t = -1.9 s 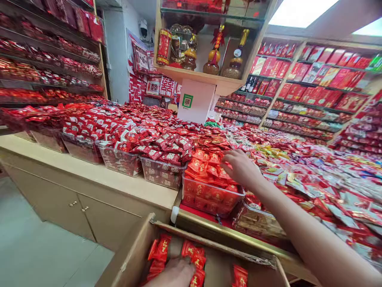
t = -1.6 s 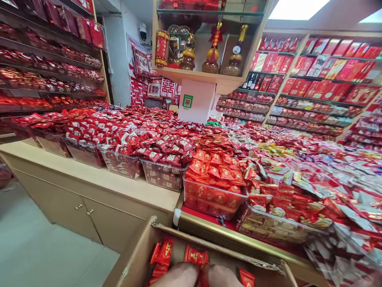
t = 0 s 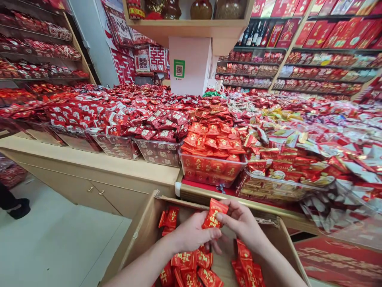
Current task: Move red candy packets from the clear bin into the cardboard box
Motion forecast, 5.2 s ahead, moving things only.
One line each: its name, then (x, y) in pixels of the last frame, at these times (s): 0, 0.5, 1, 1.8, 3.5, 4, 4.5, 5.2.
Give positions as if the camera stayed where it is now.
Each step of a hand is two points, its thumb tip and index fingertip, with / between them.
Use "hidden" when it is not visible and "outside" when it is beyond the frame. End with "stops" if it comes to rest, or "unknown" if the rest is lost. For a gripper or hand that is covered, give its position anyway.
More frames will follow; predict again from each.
red candy packet with gold characters: (214, 215) (206, 210) (207, 130) hidden hidden hidden hidden hidden
left hand: (224, 229)/(225, 223) (202, 201)/(213, 216) (194, 195)/(207, 214) (209, 244)/(212, 239) (201, 148)/(203, 146) (204, 244)/(211, 240) (207, 245)/(210, 223) (209, 230)/(210, 226)
right hand: (219, 214)/(218, 205) (211, 230)/(203, 222) (208, 128)/(209, 130) (212, 135)/(207, 136) (211, 149)/(211, 147) (199, 251)/(188, 242) (205, 229)/(203, 219) (215, 215)/(215, 211)

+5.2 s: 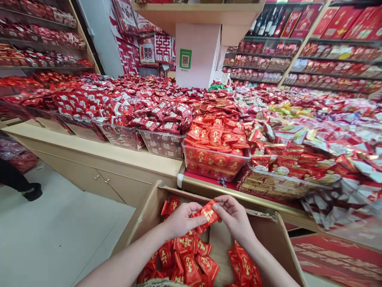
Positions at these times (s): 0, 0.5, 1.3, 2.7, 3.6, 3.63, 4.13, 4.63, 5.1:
red candy packet with gold characters: (207, 215) (200, 206) (194, 196) (200, 202) (202, 203) (202, 204) (229, 168) (240, 147) (238, 147)
left hand: (209, 219)/(210, 215) (202, 209)/(202, 207) (196, 200)/(195, 198) (200, 205)/(199, 204) (201, 205)/(203, 202) (201, 205)/(203, 201) (197, 200)/(199, 199) (200, 208)/(200, 205) (203, 212)/(202, 208)
right hand: (215, 205)/(215, 202) (232, 142)/(232, 144) (227, 143)/(226, 146) (208, 199)/(208, 192) (211, 198)/(211, 192) (211, 198)/(211, 192) (241, 172)/(235, 169) (249, 142)/(247, 138) (245, 142)/(242, 138)

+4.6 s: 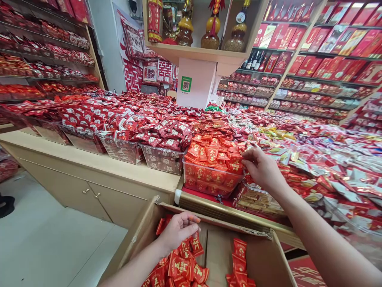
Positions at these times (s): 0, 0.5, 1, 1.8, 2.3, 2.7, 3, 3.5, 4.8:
red candy packet with gold characters: hidden hidden hidden (201, 240) (204, 231) (204, 233) (219, 221) (252, 152) (225, 155)
left hand: (200, 226)/(200, 223) (203, 231)/(201, 226) (200, 235)/(201, 233) (201, 235)/(201, 225) (205, 231)/(204, 220) (206, 236)/(206, 230) (203, 198)/(205, 193) (218, 167)/(214, 174) (222, 171)/(219, 173)
right hand: (244, 162)/(242, 157) (241, 161)/(238, 157) (224, 202)/(223, 203) (209, 248)/(209, 240) (214, 230)/(213, 231) (213, 232)/(212, 235) (230, 223)/(228, 222) (266, 153)/(264, 150) (231, 154)/(223, 156)

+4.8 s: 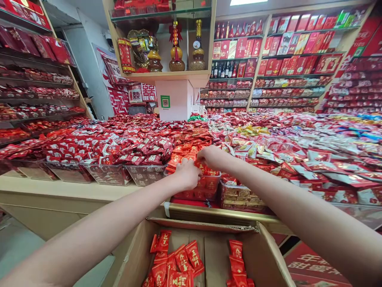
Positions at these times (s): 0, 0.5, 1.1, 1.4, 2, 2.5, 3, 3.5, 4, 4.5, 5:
red candy packet with gold characters: hidden hidden hidden hidden hidden hidden (197, 251) (191, 239) (193, 218) (206, 155) hidden
left hand: (200, 177)/(199, 180) (200, 165)/(203, 161) (201, 167)/(205, 164) (204, 167)/(209, 165) (192, 169)/(193, 169) (188, 226)/(191, 226) (190, 252)/(192, 235) (193, 249)/(197, 232) (189, 247)/(192, 240) (189, 258)/(193, 250) (187, 258)/(192, 255)
right hand: (205, 161)/(200, 163) (211, 166)/(208, 163) (214, 168)/(209, 163) (214, 169)/(211, 165) (203, 168)/(203, 162) (203, 252)/(200, 250) (194, 252)/(198, 252) (196, 234)/(199, 237) (204, 207)/(203, 209) (207, 149)/(206, 147) (209, 150)/(211, 150)

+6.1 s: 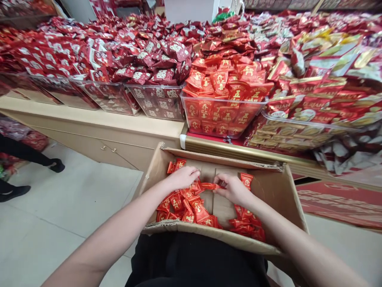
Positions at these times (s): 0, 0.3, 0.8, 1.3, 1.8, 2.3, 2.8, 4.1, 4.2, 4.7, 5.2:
red candy packet with gold characters: (208, 187) (210, 173) (212, 174) (207, 174) (229, 104) (207, 68) hidden hidden hidden hidden hidden
left hand: (201, 173)/(202, 178) (213, 179)/(216, 173) (210, 188)/(214, 169) (204, 187)/(213, 170) (204, 182)/(208, 172) (200, 186)/(206, 177) (196, 143)/(207, 138) (208, 93)/(214, 101) (211, 94)/(216, 102) (213, 102)/(216, 93) (206, 102)/(212, 102)
right hand: (215, 190)/(214, 188) (220, 177)/(215, 174) (216, 176)/(217, 169) (212, 175)/(212, 176) (237, 105)/(242, 104) (210, 61)/(207, 57) (214, 73)/(213, 69) (223, 87)/(225, 88) (224, 86)/(226, 88) (230, 84)/(230, 86) (232, 85)/(225, 88)

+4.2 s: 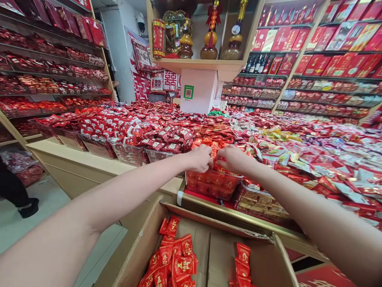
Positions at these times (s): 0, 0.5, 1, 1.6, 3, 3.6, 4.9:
right hand: (217, 162)/(219, 162) (221, 161)/(222, 161) (222, 162)/(218, 163) (219, 164)/(219, 164) (220, 177)/(218, 172) (221, 177)/(217, 176) (236, 159)/(233, 157)

